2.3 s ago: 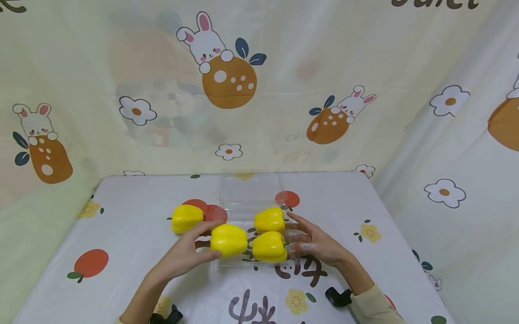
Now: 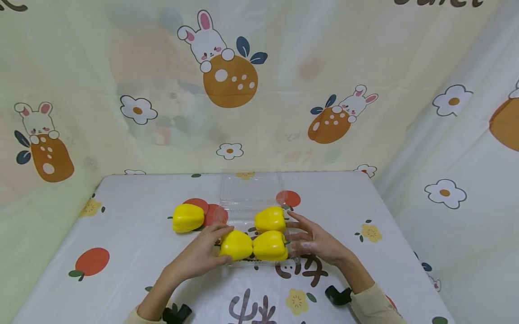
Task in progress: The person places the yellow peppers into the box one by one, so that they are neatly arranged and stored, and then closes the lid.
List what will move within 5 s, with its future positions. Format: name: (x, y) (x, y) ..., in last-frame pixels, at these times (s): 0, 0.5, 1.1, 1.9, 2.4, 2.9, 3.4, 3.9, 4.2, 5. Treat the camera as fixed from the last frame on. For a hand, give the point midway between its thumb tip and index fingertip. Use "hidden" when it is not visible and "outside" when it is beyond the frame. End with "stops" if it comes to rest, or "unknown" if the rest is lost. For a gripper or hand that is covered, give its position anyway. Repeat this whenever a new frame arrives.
left hand: (243, 240) (243, 241) (243, 241) (243, 241) (243, 240) (243, 241) (240, 239) (239, 239) (238, 238) (220, 219)

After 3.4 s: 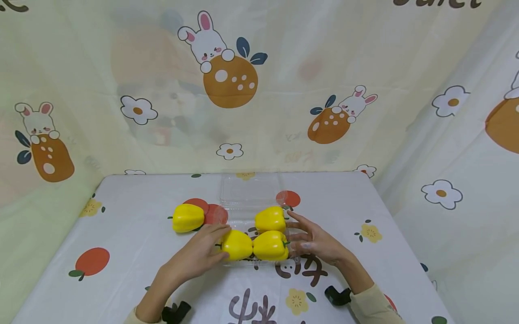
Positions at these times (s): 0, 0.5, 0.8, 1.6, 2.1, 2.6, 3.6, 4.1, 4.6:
left hand: (240, 239) (239, 239) (238, 238) (220, 219) (201, 208) stops

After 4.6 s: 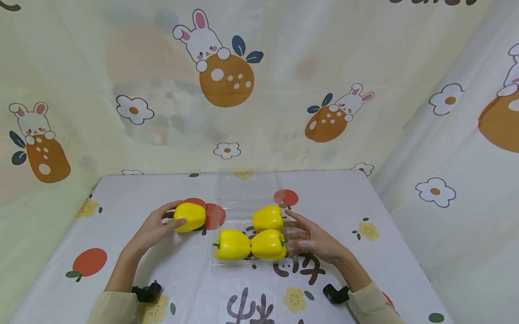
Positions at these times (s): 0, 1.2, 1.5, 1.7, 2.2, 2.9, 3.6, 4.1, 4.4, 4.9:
yellow bell pepper: (190, 217) (200, 211) (205, 210) (210, 212) (218, 213) (228, 213) (232, 214) stops
left hand: (197, 209) (205, 203) (210, 204) (214, 205) (223, 206) (234, 206) (240, 208) (241, 210) stops

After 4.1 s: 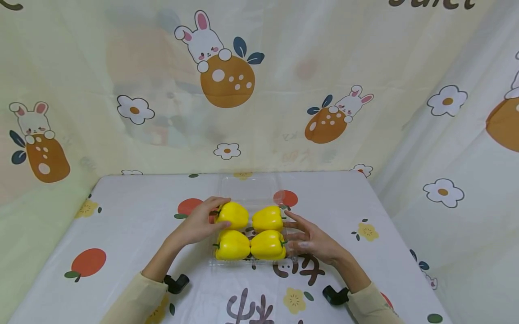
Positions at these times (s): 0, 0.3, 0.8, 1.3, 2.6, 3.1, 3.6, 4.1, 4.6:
left hand: (241, 210) (242, 211) (243, 212) (244, 212) (245, 214) (245, 214) (244, 214) (245, 212) (229, 193)

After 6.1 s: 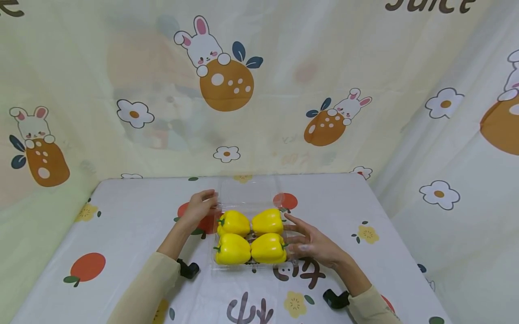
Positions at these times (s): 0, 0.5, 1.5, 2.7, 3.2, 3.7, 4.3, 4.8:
clear plastic clamshell box: (251, 222) (252, 222) (252, 220) (252, 234) stops
left hand: (226, 194) (228, 192) (222, 195) (221, 228) (221, 243) (222, 264) stops
right hand: (294, 228) (295, 228) (294, 228) (300, 230) (304, 240) (302, 258) (301, 262) (302, 262)

